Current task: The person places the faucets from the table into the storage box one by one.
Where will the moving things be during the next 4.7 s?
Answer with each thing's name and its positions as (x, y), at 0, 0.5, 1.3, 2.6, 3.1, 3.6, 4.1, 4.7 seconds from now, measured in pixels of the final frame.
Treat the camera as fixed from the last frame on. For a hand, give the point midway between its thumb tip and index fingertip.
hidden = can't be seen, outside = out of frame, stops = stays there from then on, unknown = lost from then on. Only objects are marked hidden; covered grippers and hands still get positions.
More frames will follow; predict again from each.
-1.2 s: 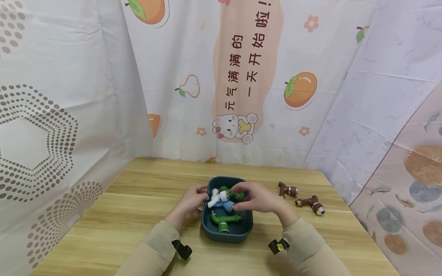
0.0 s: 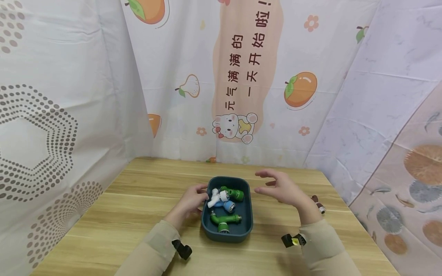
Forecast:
right hand: (254, 184) (266, 178) (290, 174) (317, 185) (319, 194) (319, 201) (317, 205) (316, 206)

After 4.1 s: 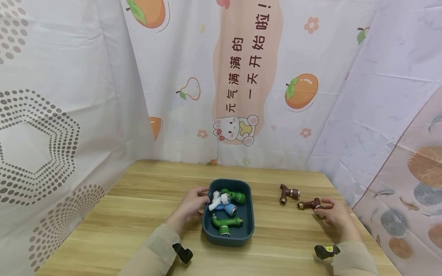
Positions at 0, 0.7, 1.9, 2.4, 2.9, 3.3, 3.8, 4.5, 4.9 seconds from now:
brown faucet: (314, 205) (313, 205) hidden (315, 200) (314, 197) (311, 195) (301, 192) (281, 190) (272, 190)

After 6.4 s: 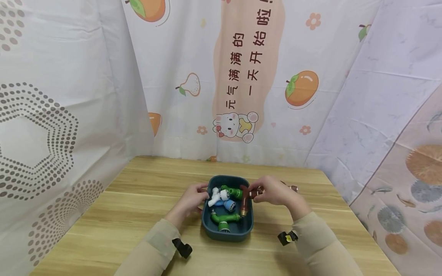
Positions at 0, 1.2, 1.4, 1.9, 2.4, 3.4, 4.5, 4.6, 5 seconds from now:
brown faucet: (247, 195) (243, 207) (244, 213) stops
right hand: (250, 199) (241, 208) (239, 207) (239, 203) (240, 200) (259, 177) (282, 164) (284, 163) (288, 162)

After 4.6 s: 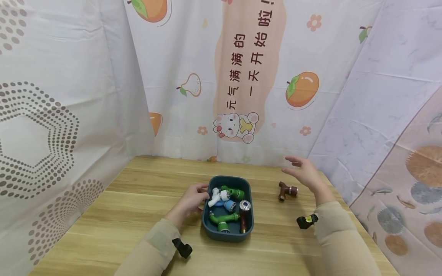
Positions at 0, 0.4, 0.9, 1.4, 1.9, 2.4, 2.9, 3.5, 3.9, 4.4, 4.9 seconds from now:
right hand: (284, 164) (288, 163) (291, 168) (293, 173) (291, 180) (290, 184) (289, 189) (290, 192) (291, 193) (291, 192) (288, 187)

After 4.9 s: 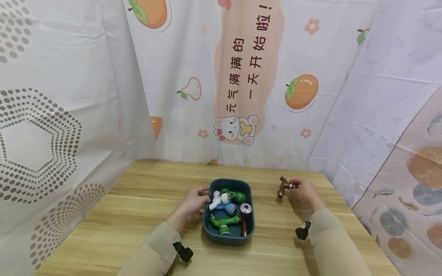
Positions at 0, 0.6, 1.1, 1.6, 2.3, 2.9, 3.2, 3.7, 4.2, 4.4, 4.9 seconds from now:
brown faucet: (285, 186) (281, 179) (274, 176) (266, 173) (253, 174) (244, 177) (240, 180) (233, 188) (228, 197) (227, 201) (226, 205)
right hand: (289, 189) (284, 181) (278, 177) (269, 175) (256, 176) (246, 179) (242, 182) (236, 190) (231, 199) (230, 202) (229, 207)

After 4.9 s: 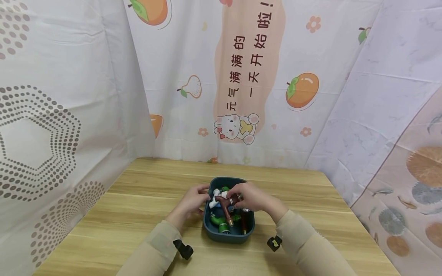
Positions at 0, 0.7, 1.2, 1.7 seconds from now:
brown faucet: (227, 204) (227, 216) stops

